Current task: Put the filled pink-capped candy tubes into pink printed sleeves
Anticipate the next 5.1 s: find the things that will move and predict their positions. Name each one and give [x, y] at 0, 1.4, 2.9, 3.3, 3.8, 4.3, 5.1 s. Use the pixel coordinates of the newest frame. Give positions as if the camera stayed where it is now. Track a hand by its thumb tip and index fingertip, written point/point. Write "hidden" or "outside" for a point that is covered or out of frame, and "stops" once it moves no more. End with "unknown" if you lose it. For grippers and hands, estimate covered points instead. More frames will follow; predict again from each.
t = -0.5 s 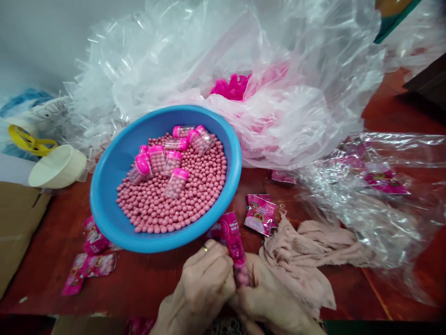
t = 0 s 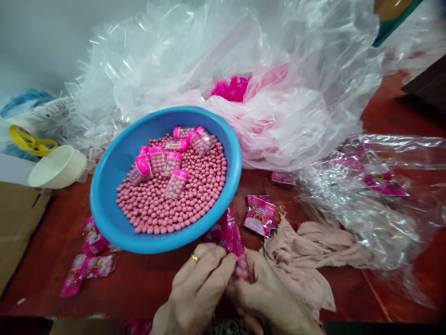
left hand: [224, 273]/[237, 261] [233, 257]/[239, 260] [228, 256]/[236, 261] [227, 259]/[233, 247] [227, 267]/[236, 259] [230, 267]/[239, 266] [228, 256]/[234, 251]
right hand: [222, 297]/[226, 283] [225, 272]/[229, 268] [229, 265]/[231, 260] [227, 264]/[228, 258] [224, 262]/[227, 256] [223, 264]/[231, 265] [217, 269]/[222, 255]

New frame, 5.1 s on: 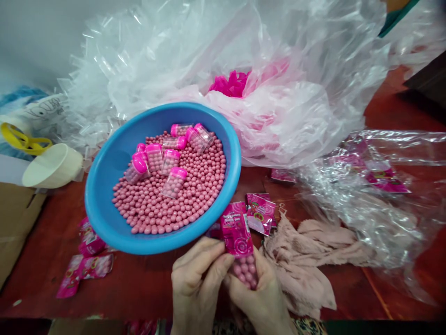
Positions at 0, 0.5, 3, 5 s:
pink printed sleeve: [236, 234] [241, 232] [203, 274] [249, 271]
pink-capped candy tube: [245, 268] [245, 267] outside [240, 323]
left hand: [228, 256]/[234, 251] [224, 249]/[232, 259] [210, 290]/[235, 295] [240, 297]/[243, 305]
right hand: [217, 269]/[222, 255] [220, 267]/[232, 262] unknown

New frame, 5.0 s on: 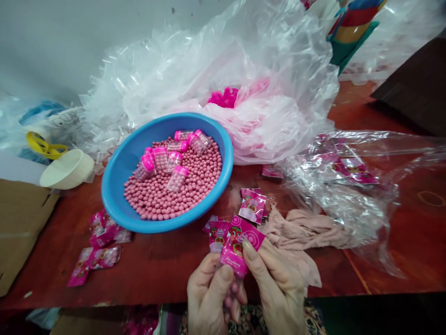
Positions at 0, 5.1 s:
pink printed sleeve: [240, 245] [135, 249]
pink-capped candy tube: [232, 284] [134, 256]
left hand: [232, 261]/[236, 274] [182, 256]/[186, 247]

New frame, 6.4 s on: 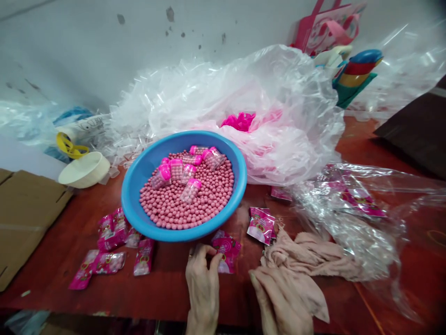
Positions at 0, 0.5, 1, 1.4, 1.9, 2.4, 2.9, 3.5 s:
pink printed sleeve: [220, 238] [224, 244] [230, 248] [233, 273] [240, 279] [248, 306] [220, 263] [188, 250]
pink printed sleeve: [226, 254] [206, 257] [213, 258] [210, 253] stops
left hand: [217, 251]/[215, 253] [201, 254]/[195, 253] [209, 256]/[213, 255] [224, 257]/[228, 263] [229, 260]/[231, 276] [237, 287]/[238, 286] [212, 275]/[207, 280] [183, 255]/[194, 236]
right hand: [258, 281]/[252, 273] [236, 253]/[235, 243] [242, 252]/[239, 255] [241, 274]/[241, 277] [247, 270]/[247, 285] [251, 285]/[255, 300] [229, 269]/[232, 262] [195, 233]/[205, 252]

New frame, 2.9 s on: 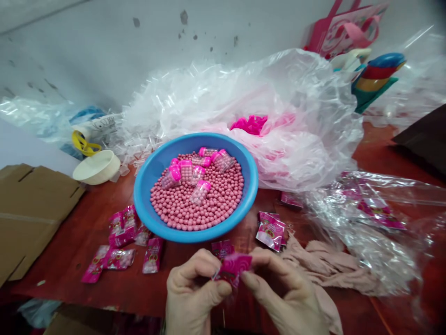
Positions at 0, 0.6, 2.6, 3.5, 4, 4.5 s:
pink printed sleeve: [233, 268] [201, 252] [174, 218] [192, 223] [202, 227] [209, 233]
pink-capped candy tube: [200, 193] [200, 193] [205, 242] [223, 241] [222, 251] [227, 258]
left hand: [228, 280]/[222, 284] [199, 258]/[208, 239] [177, 215]/[184, 215] [192, 220]/[202, 221] [199, 232]/[213, 224] [210, 241]/[218, 230]
right hand: [244, 274]/[245, 267] [209, 236]/[218, 256] [196, 248]/[191, 253] [209, 245]/[207, 253] [206, 252]/[205, 253] [209, 262]/[208, 240]

